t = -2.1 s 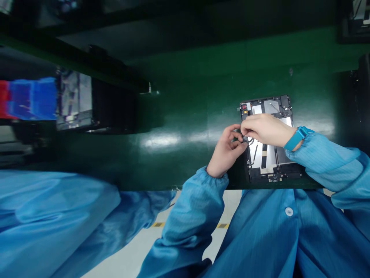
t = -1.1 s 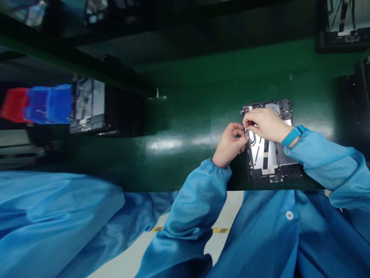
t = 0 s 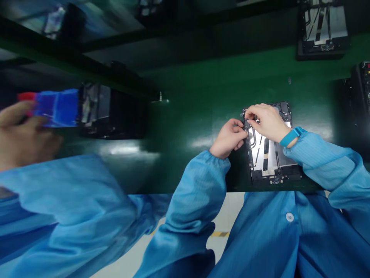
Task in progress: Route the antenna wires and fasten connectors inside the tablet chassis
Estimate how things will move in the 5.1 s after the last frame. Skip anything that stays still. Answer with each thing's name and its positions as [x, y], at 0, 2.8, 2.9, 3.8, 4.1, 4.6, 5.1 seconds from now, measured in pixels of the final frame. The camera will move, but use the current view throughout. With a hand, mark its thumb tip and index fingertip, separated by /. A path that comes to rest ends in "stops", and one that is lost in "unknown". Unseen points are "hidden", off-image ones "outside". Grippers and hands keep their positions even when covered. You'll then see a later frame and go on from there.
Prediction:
open tablet chassis: [270, 144] hidden hidden [66, 103] stops
open tablet chassis: [324, 27] hidden hidden [275, 132] [280, 148] stops
right hand: [251, 120]/[245, 121] [277, 124]/[269, 122] [277, 123]/[269, 120] [285, 124]/[295, 103] [296, 140]/[303, 119] [297, 123]/[293, 119] [287, 103]/[290, 95]

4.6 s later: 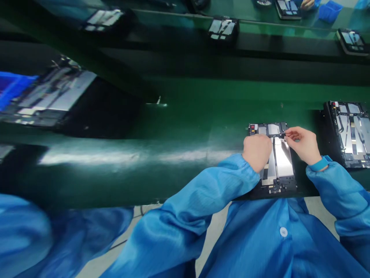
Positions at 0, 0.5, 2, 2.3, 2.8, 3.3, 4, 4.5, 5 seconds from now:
left hand: [262, 142]/[263, 145] [234, 155]/[232, 157] [250, 140]/[249, 141] [250, 136]/[250, 141] [251, 138]/[250, 141] [261, 141]/[255, 142] [264, 144]/[263, 143] [278, 137]/[279, 139] [279, 136]/[279, 138]
right hand: [287, 138]/[284, 135] [281, 121]/[283, 116] [273, 143]/[269, 145] [274, 144]/[271, 146] [274, 147]/[273, 148] [281, 133]/[281, 133] [284, 139]/[289, 138] [287, 140]/[290, 137] [288, 139]/[293, 137]

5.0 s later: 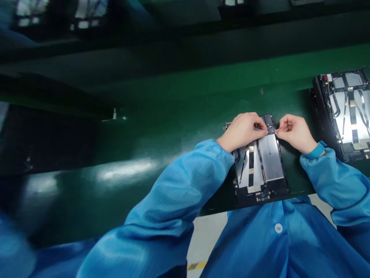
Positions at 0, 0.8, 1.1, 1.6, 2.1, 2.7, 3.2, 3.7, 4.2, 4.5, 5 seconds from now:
left hand: [264, 131]/[265, 133] [271, 128]/[272, 129] [266, 125]/[268, 128] [266, 126]/[268, 129] [267, 126]/[268, 130] [261, 125]/[265, 121] [231, 147]/[231, 149] [224, 156]/[226, 157] [240, 177]/[233, 156] [239, 173]/[231, 155] [237, 162]/[229, 154]
right hand: [275, 133]/[281, 129] [271, 127]/[280, 123] [271, 129]/[274, 122] [268, 131]/[275, 122] [270, 131]/[276, 122] [271, 129]/[276, 122] [273, 121]/[278, 118] [239, 164]/[236, 165] [238, 157]/[238, 160] [235, 154]/[234, 158] [234, 153]/[232, 157]

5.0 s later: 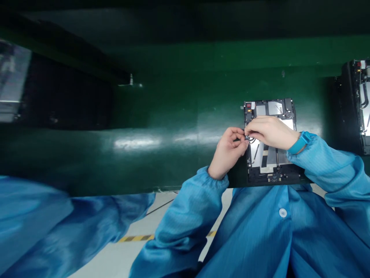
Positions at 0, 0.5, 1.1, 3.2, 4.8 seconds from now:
open tablet chassis: [271, 141] [270, 141] [268, 142] outside outside
left hand: [250, 143]/[243, 135] [249, 139]/[241, 134] [248, 134]/[240, 127] unknown
right hand: [248, 134]/[245, 137] [249, 123]/[245, 126] [250, 117]/[244, 116] [278, 104]/[280, 98] [316, 89]/[318, 84]

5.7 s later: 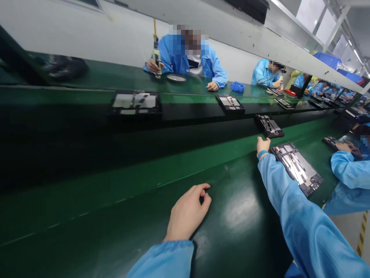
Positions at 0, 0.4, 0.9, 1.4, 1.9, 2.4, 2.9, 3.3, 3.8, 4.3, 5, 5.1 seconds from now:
open tablet chassis: [270, 125] [267, 125] [263, 125] [226, 157] [229, 246] [230, 239] [227, 243] [227, 244] [226, 246] [223, 247] [221, 251] [221, 251]
left hand: [204, 193]/[209, 188] [202, 195]/[208, 191] [200, 198]/[207, 193] [179, 189]/[178, 185] [194, 266]/[195, 271] [207, 266]/[207, 263] outside [182, 259]/[187, 236] [202, 230]/[196, 231] [202, 228]/[194, 226] [194, 233]/[189, 226] [193, 233]/[189, 225]

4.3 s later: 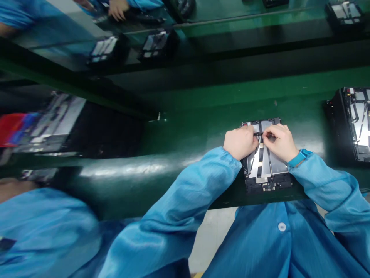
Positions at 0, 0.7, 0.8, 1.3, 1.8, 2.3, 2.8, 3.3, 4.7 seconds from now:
left hand: [254, 137]/[250, 135] [249, 138]/[247, 133] [249, 138]/[248, 132] [247, 139]/[246, 132] [242, 141]/[238, 138] [246, 143]/[240, 137] [247, 143]/[240, 137] [246, 141]/[241, 140] [250, 138]/[246, 140]
right hand: [266, 137]/[263, 139] [264, 139]/[261, 142] [263, 139]/[260, 142] [263, 139]/[260, 142] [265, 142]/[262, 145] [266, 144]/[263, 146] [266, 144]/[264, 146] [268, 145]/[263, 145] [277, 132]/[274, 131]

